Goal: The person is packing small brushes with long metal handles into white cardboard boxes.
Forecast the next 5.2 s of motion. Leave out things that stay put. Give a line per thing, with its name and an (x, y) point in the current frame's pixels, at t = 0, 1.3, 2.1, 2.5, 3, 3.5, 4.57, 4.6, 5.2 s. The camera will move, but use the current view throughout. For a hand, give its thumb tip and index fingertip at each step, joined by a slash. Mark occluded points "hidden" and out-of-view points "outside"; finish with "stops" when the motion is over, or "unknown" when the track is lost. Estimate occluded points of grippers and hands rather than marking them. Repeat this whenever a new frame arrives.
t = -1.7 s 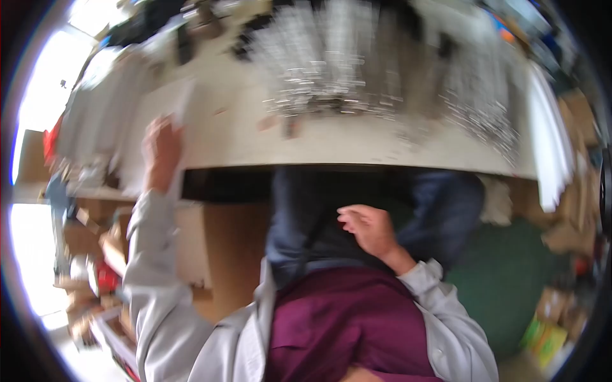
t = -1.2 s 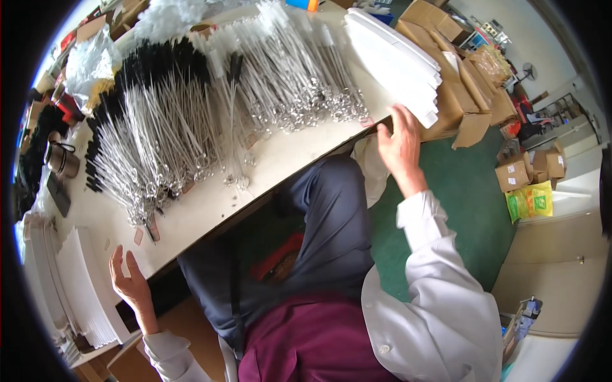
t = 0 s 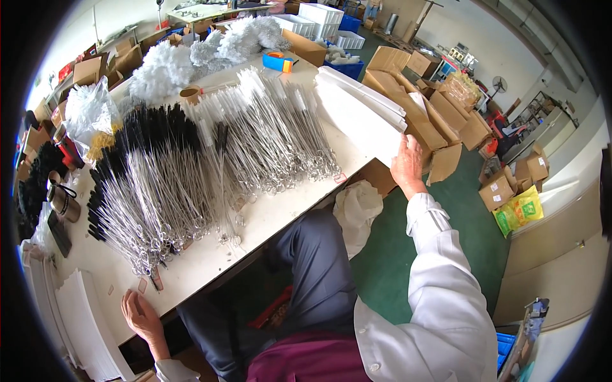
long white cardboard box: (356, 119) (209, 312) (209, 319) (209, 321) (212, 324) (219, 320) (242, 315) (243, 317) (246, 327)
left hand: (137, 299)/(133, 293) (235, 307)/(215, 276) (240, 307)/(224, 278) (243, 312)/(228, 285) (248, 312)/(234, 285) (245, 320)/(229, 297) (244, 333)/(230, 313) (244, 334)/(231, 315) (257, 333)/(251, 324)
right hand: (395, 156)/(401, 134) (255, 292)/(240, 272) (250, 287)/(251, 273) (252, 287)/(254, 288) (262, 303)/(243, 278) (264, 306)/(246, 284) (266, 314)/(257, 296) (267, 315)/(259, 298) (268, 322)/(271, 313)

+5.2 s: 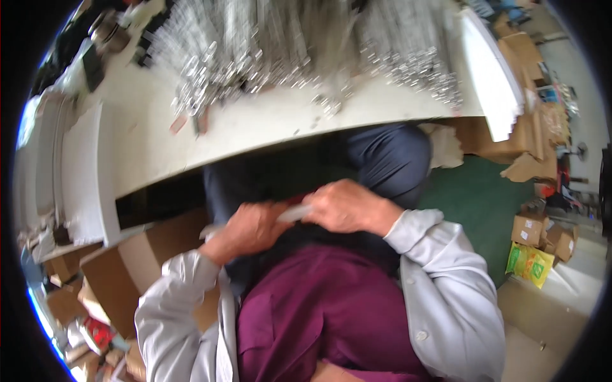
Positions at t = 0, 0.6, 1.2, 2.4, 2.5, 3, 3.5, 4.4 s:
long white cardboard box: (285, 216) (289, 225) (293, 227) (289, 210) (290, 208) (293, 212) (301, 207) (277, 210)
left hand: (288, 225)/(284, 212) (287, 228)/(281, 232) (280, 233)/(282, 234) (277, 213)/(274, 212) (276, 210)/(274, 211) (274, 218)/(260, 223) (252, 230)/(237, 232) (276, 207)/(271, 208)
right hand: (307, 218)/(314, 209) (283, 211)/(302, 214) (284, 212)/(303, 216) (268, 193)/(283, 199) (267, 191)/(282, 197) (293, 181)/(315, 186) (316, 169)/(338, 178) (273, 176)/(293, 183)

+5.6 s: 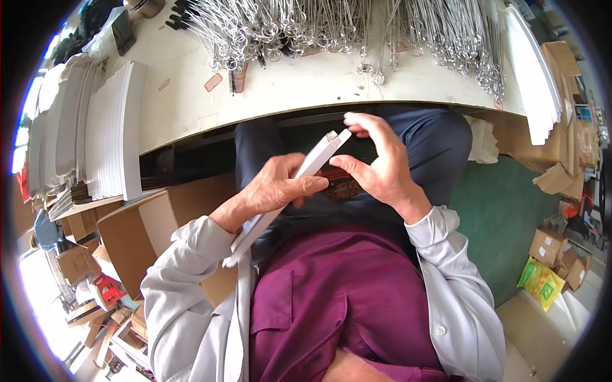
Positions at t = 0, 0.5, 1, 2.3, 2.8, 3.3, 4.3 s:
long white cardboard box: (285, 196) (298, 183) (304, 185) (308, 183) (311, 185) (311, 189) (302, 188)
left hand: (324, 186)/(312, 179) (327, 188)/(308, 155) (329, 189)/(322, 150) (335, 184)/(317, 149) (337, 190)/(322, 165) (333, 194)/(320, 169) (327, 189)/(314, 165)
right hand: (337, 159)/(350, 124) (338, 166)/(341, 146) (329, 175)/(332, 184) (333, 166)/(333, 172) (332, 169)/(335, 171) (331, 170)/(337, 177) (320, 188)/(321, 159)

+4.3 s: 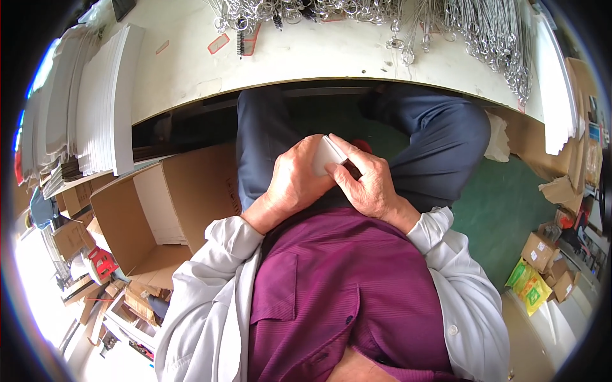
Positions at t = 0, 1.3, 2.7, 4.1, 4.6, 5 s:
long white cardboard box: (314, 168) (279, 172) (162, 75) stops
bunch of black-bristled wire brushes: hidden outside outside (409, 1) (471, 23) (473, 46)
left hand: (335, 168)/(323, 141) (329, 169)/(312, 137) outside (414, 50)/(423, 41) (409, 112)/(427, 100) (422, 54)/(413, 42)
right hand: (329, 167)/(332, 135) (340, 135)/(335, 114) (344, 136)/(341, 129) outside (493, 29)/(475, 14) (484, 60)/(470, 51)

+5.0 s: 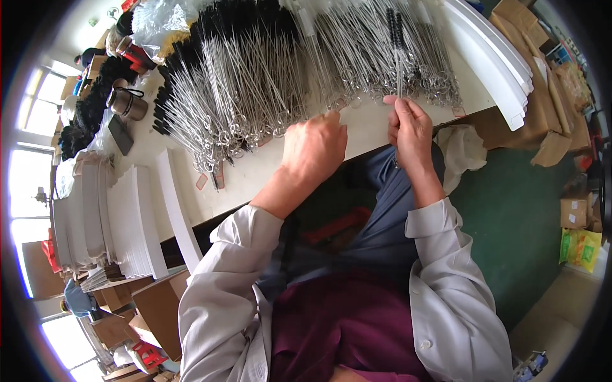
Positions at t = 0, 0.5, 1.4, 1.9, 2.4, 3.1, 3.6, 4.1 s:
bunch of black-bristled wire brushes: (399, 84) (386, 82) (357, 55) (276, 103) (291, 57) (274, 139) (286, 161) (298, 174)
bunch of white-bristled wire brushes: (320, 72) (320, 61) (229, 41) (218, 95) (155, 131) (236, 177) (254, 186) (271, 195)
left hand: (343, 132)/(334, 125) (331, 116)/(328, 113) (110, 25)/(120, 25) (118, 74)/(126, 84) (35, 131)/(48, 138) (159, 115)/(157, 123) (196, 131)/(191, 138) (238, 182)/(236, 181)
right hand: (399, 99)/(386, 99) (393, 101)/(379, 106) (352, 60)/(338, 68) (293, 134)/(294, 160) (304, 95)/(303, 112) (293, 172)/(290, 191) (308, 189)/(303, 205) (317, 198)/(318, 215)

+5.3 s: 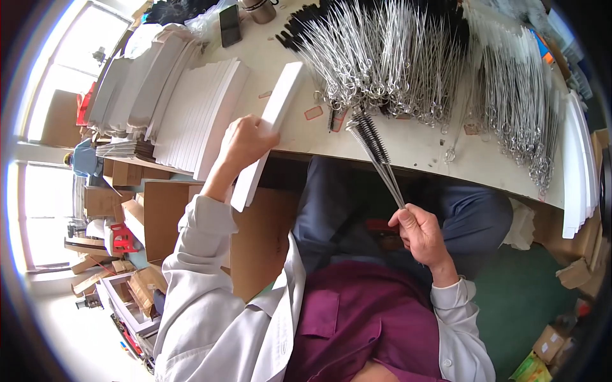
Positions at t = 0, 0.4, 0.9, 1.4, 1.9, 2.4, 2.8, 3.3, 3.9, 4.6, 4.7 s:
long white cardboard box: (267, 134) (248, 123) (251, 117) (255, 118) (263, 123) (274, 133) (270, 130) (267, 131) (293, 154) (322, 161) (330, 164)
bunch of black-bristled wire brushes: (386, 177) (368, 195) (355, 211) (355, 212) (361, 208) (366, 207) (364, 208) (361, 206) (363, 199) hidden hidden
bunch of white-bristled wire brushes: (384, 181) (365, 200) (351, 216) (352, 215) (358, 212) (366, 213) (365, 214) (363, 211) (369, 208) hidden hidden
left hand: (276, 131)/(256, 127) (247, 100)/(258, 86) (247, 86)/(258, 75) (250, 88)/(263, 77) (261, 93)/(281, 90) (275, 102)/(293, 103) (269, 98)/(288, 99) (271, 96)/(289, 98) (287, 129)/(308, 132) (327, 155)/(350, 154) (347, 184)/(360, 184)
right hand: (402, 210)/(395, 228) (393, 227)/(389, 250) (382, 242)/(382, 265) (383, 238)/(383, 262) (384, 230)/(385, 254) (388, 224)/(390, 248) (390, 225)/(392, 250) (386, 225)/(389, 249) (364, 207)/(365, 213) (382, 186)/(379, 197) (388, 186)/(387, 198)

